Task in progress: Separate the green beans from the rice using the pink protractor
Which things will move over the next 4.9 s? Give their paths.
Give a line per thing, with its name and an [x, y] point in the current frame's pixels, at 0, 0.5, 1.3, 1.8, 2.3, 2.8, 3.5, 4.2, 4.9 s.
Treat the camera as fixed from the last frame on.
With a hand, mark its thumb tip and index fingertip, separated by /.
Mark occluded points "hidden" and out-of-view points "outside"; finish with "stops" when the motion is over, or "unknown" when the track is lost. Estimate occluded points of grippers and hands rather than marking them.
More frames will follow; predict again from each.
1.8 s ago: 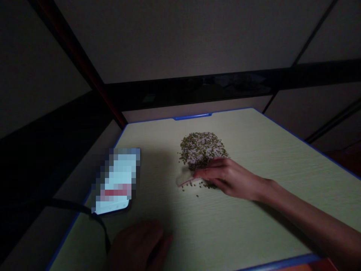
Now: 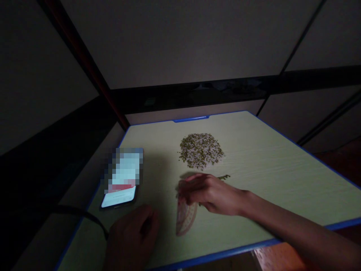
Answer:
pink transparent protractor: [186, 213] [215, 204] [231, 175] [213, 173] [214, 172] [201, 177] [201, 210] [209, 204] [225, 189]
small bunch of green beans: [223, 178] [223, 178] [223, 178] [223, 178] [223, 178] [211, 188] [217, 216] [224, 225] [222, 221]
left hand: [155, 211]/[151, 226] [157, 210]/[152, 223] [160, 210]/[153, 224] [160, 211]/[152, 227] [159, 212]/[153, 227] [161, 212]/[154, 226] stops
right hand: [192, 196]/[183, 212] [222, 195]/[218, 206] [235, 176]/[230, 169] [219, 173]/[210, 168] [221, 172]/[210, 168] [207, 173]/[195, 170] [204, 202]/[192, 206] [214, 198]/[202, 192] [234, 190]/[225, 183]

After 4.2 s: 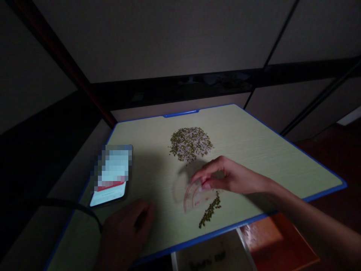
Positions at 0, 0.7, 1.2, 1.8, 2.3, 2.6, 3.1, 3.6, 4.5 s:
pink transparent protractor: [197, 193] [213, 179] [208, 193] [200, 198] [195, 206] [200, 219] [200, 222] [213, 203] [211, 226]
small bunch of green beans: [210, 211] [211, 208] [211, 212] [208, 218] [208, 223] [209, 233] [211, 236] [213, 229] outside
right hand: [201, 187]/[190, 184] [221, 179]/[213, 173] [217, 193]/[208, 183] [208, 197]/[199, 189] [203, 201]/[190, 199] [204, 212]/[191, 208] [204, 217]/[195, 220] [220, 201]/[208, 193] [217, 218]/[205, 213]

